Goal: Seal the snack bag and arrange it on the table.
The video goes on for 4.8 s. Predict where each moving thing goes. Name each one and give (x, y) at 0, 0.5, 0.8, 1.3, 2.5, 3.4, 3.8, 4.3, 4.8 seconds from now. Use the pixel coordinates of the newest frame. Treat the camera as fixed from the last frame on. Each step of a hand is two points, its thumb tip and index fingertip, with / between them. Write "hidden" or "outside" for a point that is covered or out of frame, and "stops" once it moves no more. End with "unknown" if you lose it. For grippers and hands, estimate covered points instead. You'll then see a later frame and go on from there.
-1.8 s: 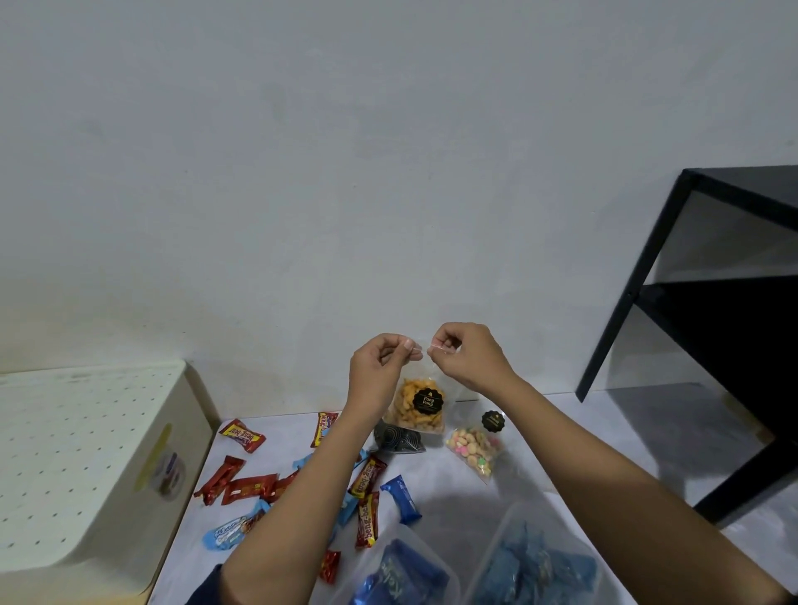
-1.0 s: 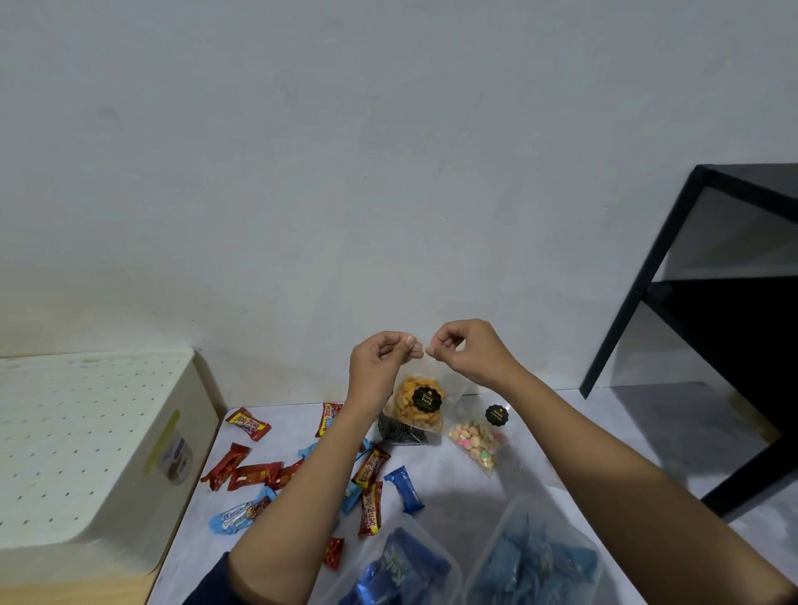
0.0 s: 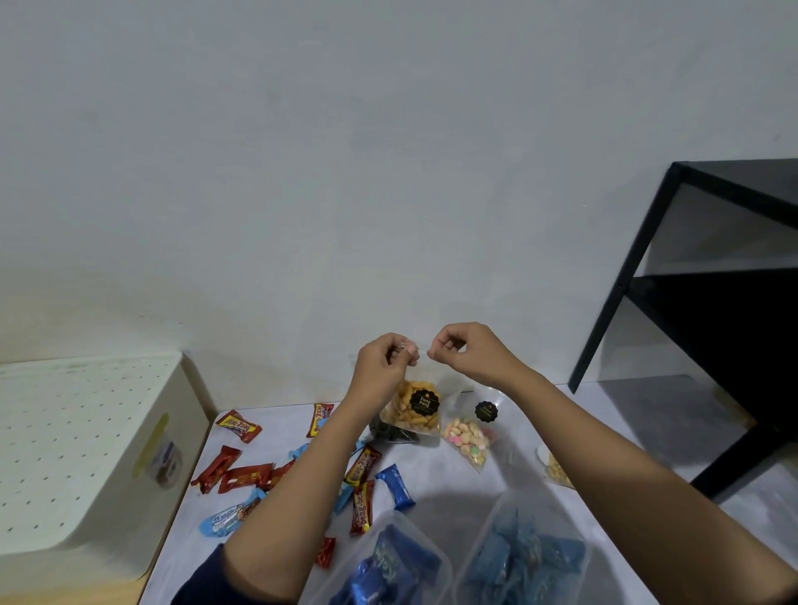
clear bag of orange snacks: (416, 397) (410, 398) (418, 407) (438, 450) (442, 460) (447, 457) (449, 444) (445, 398) (439, 389)
left hand: (411, 346)/(418, 351) (405, 345)/(411, 352) (407, 366)/(412, 370) (427, 411)/(423, 402) (428, 431)/(434, 431) (430, 425)/(439, 434) (437, 413)/(434, 408) (438, 391)/(421, 361) (433, 380)/(423, 360)
right hand: (429, 351)/(431, 358) (430, 352)/(427, 354) (454, 375)/(445, 377) (469, 427)/(455, 434) (431, 434)/(447, 442) (457, 429)/(453, 436) (465, 435)/(452, 426) (461, 368)/(460, 364) (455, 362)/(471, 359)

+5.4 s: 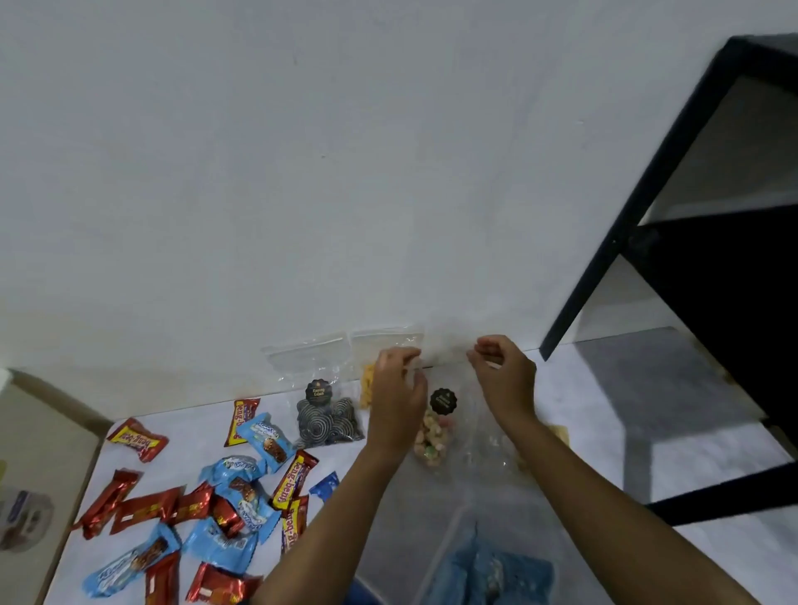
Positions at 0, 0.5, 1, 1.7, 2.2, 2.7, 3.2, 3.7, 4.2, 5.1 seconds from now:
clear bag of pastel candies: (438, 418) (456, 421) (450, 431) (363, 496) (271, 517) (239, 517) (263, 524) (267, 557) (263, 549) (295, 536)
left hand: (411, 366)/(413, 349) (462, 371)/(442, 352) (421, 384)/(418, 374) (338, 331)/(346, 335) (278, 322)/(292, 325) (273, 317)/(285, 319) (298, 336)/(309, 345) (314, 348)/(323, 361) (312, 349)/(317, 357) (318, 355)/(329, 360)
right hand: (467, 349)/(475, 340) (495, 389)/(498, 382) (477, 385)/(478, 380) (422, 353)/(427, 360) (360, 341)/(360, 350) (314, 340)/(319, 344) (330, 343)/(330, 355) (337, 363)/(340, 375) (329, 359)/(332, 373) (354, 360)/(354, 368)

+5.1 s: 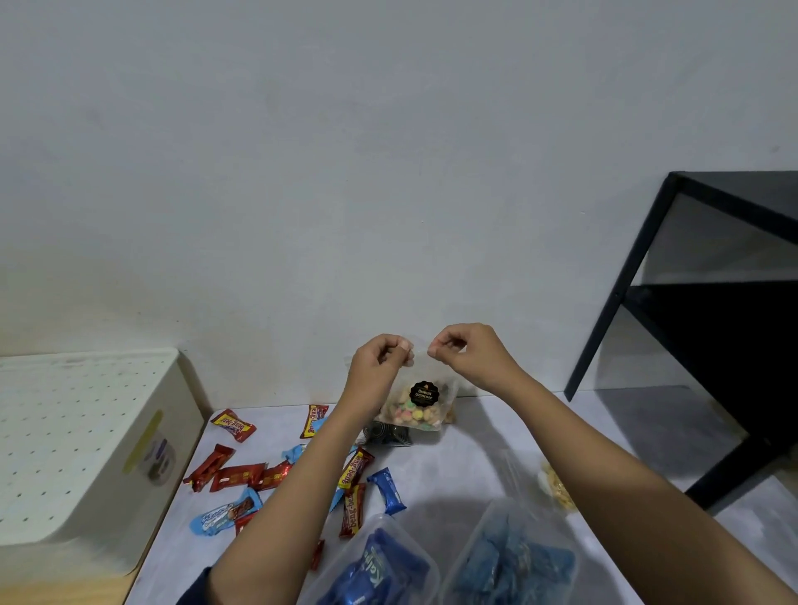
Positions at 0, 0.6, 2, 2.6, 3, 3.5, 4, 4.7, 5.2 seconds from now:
clear bag of pastel candies: (420, 394) (421, 391) (444, 455) (448, 462) (447, 472) (450, 481) (456, 471) (458, 454) (482, 419)
left hand: (406, 343)/(413, 348) (400, 350)/(404, 353) (433, 424)/(443, 430) (437, 435)/(450, 434) (447, 425)/(454, 433) (450, 440)/(456, 441) (459, 431)/(466, 435) (461, 412)/(470, 419) (489, 420)/(462, 377)
right hand: (428, 351)/(429, 355) (460, 366)/(452, 361) (446, 432)/(446, 436) (437, 432)/(452, 441) (442, 442)/(455, 448) (448, 444)/(457, 457) (471, 440)/(471, 449) (477, 424)/(480, 429) (503, 403)/(496, 392)

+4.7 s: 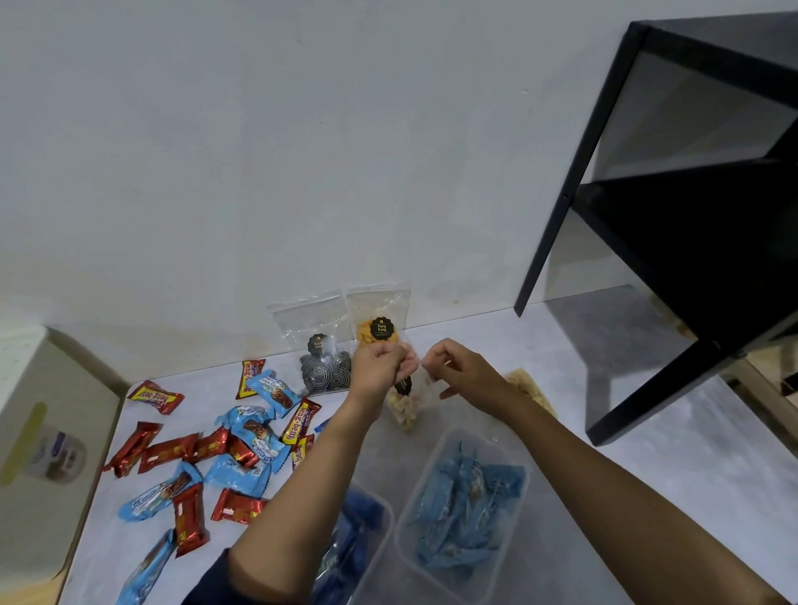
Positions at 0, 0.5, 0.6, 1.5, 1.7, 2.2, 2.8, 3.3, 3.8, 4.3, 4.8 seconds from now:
clear bag of pastel candies: (405, 394) (430, 352) (437, 338) (444, 315) stops
clear bag of pale yellow snacks: (527, 390) (527, 390) (527, 390) (527, 390) (527, 390) (512, 395) (493, 378) (438, 380) (422, 386) stops
left hand: (405, 350)/(416, 356) (437, 353)/(405, 310) (444, 346)/(413, 301) (446, 337)/(429, 306) (455, 356)/(445, 340) (469, 387)/(475, 376) (460, 357)/(461, 354) (419, 346)/(421, 364) (395, 353)/(397, 347) stops
right hand: (423, 361)/(426, 366) (451, 332)/(442, 322) (457, 318)/(448, 306) (489, 308)/(486, 292) (493, 359)/(488, 335) (508, 441)/(492, 392) (500, 393)/(492, 369) (461, 360)/(449, 359) (451, 356)/(448, 357) (443, 358)/(446, 359) (442, 345)/(441, 356)

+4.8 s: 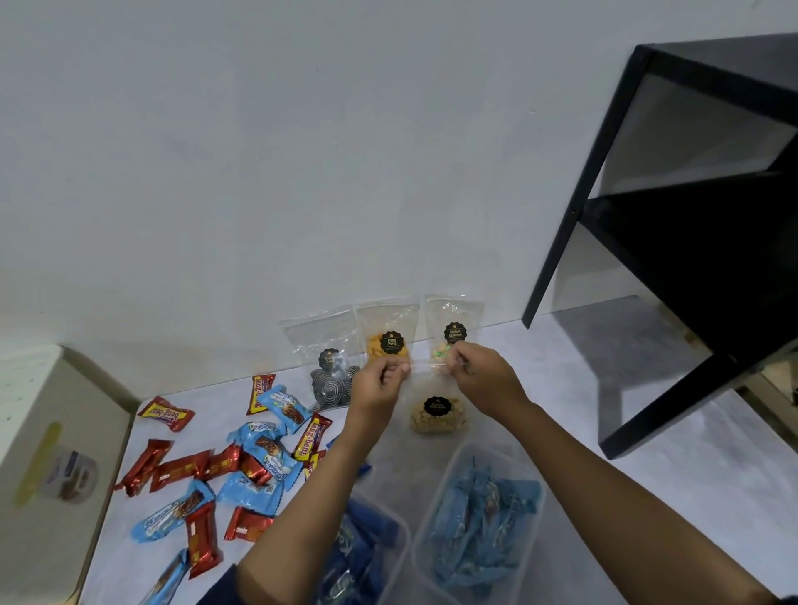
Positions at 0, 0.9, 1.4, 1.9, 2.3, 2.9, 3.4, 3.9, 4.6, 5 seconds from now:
right hand: (456, 359)/(455, 370) (425, 360)/(418, 371) (414, 366)/(414, 372) (437, 357)/(430, 368) (447, 364)/(446, 366) (456, 366)/(451, 372) (439, 371)/(441, 374) (433, 372)/(434, 376) (425, 367)/(426, 375) (418, 370)/(427, 381)

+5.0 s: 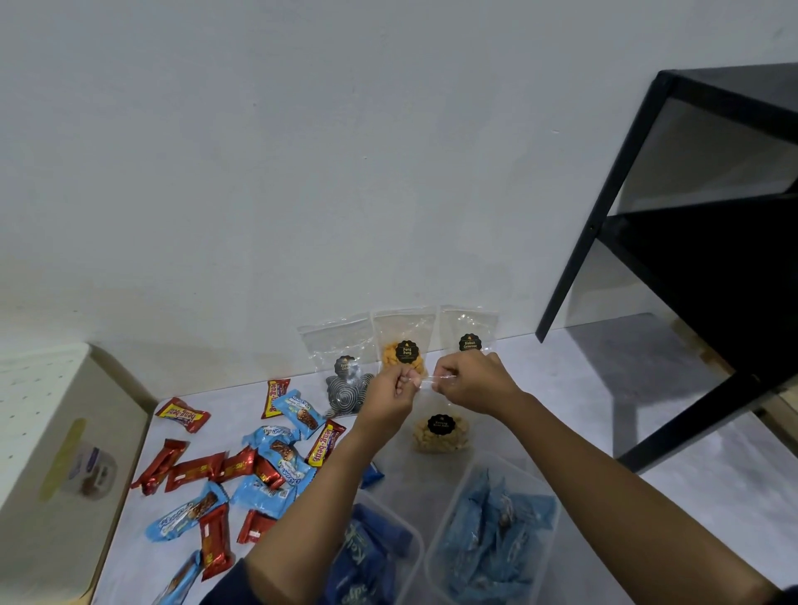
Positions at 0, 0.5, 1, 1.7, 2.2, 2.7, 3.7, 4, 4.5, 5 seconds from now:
clear bag of pale yellow snacks: (440, 420) (445, 422) (446, 421) (438, 409) (439, 407) (444, 411) (446, 413) (448, 412) (447, 411) (455, 396)
left hand: (417, 377)/(421, 382) (422, 379)/(425, 383) (420, 379)/(426, 378) (432, 371)/(436, 368) (416, 371)/(415, 381) (428, 385)/(436, 390) (427, 388)/(439, 393) (430, 388)/(440, 392) (431, 381)/(441, 387) (464, 403)/(424, 358)
right hand: (434, 379)/(444, 390) (437, 375)/(436, 385) (462, 376)/(466, 388) (461, 376)/(455, 379) (454, 378)/(450, 381) (449, 390)/(447, 392) (457, 385)/(455, 399) (460, 381)/(459, 399) (452, 373)/(446, 380) (477, 374)/(468, 363)

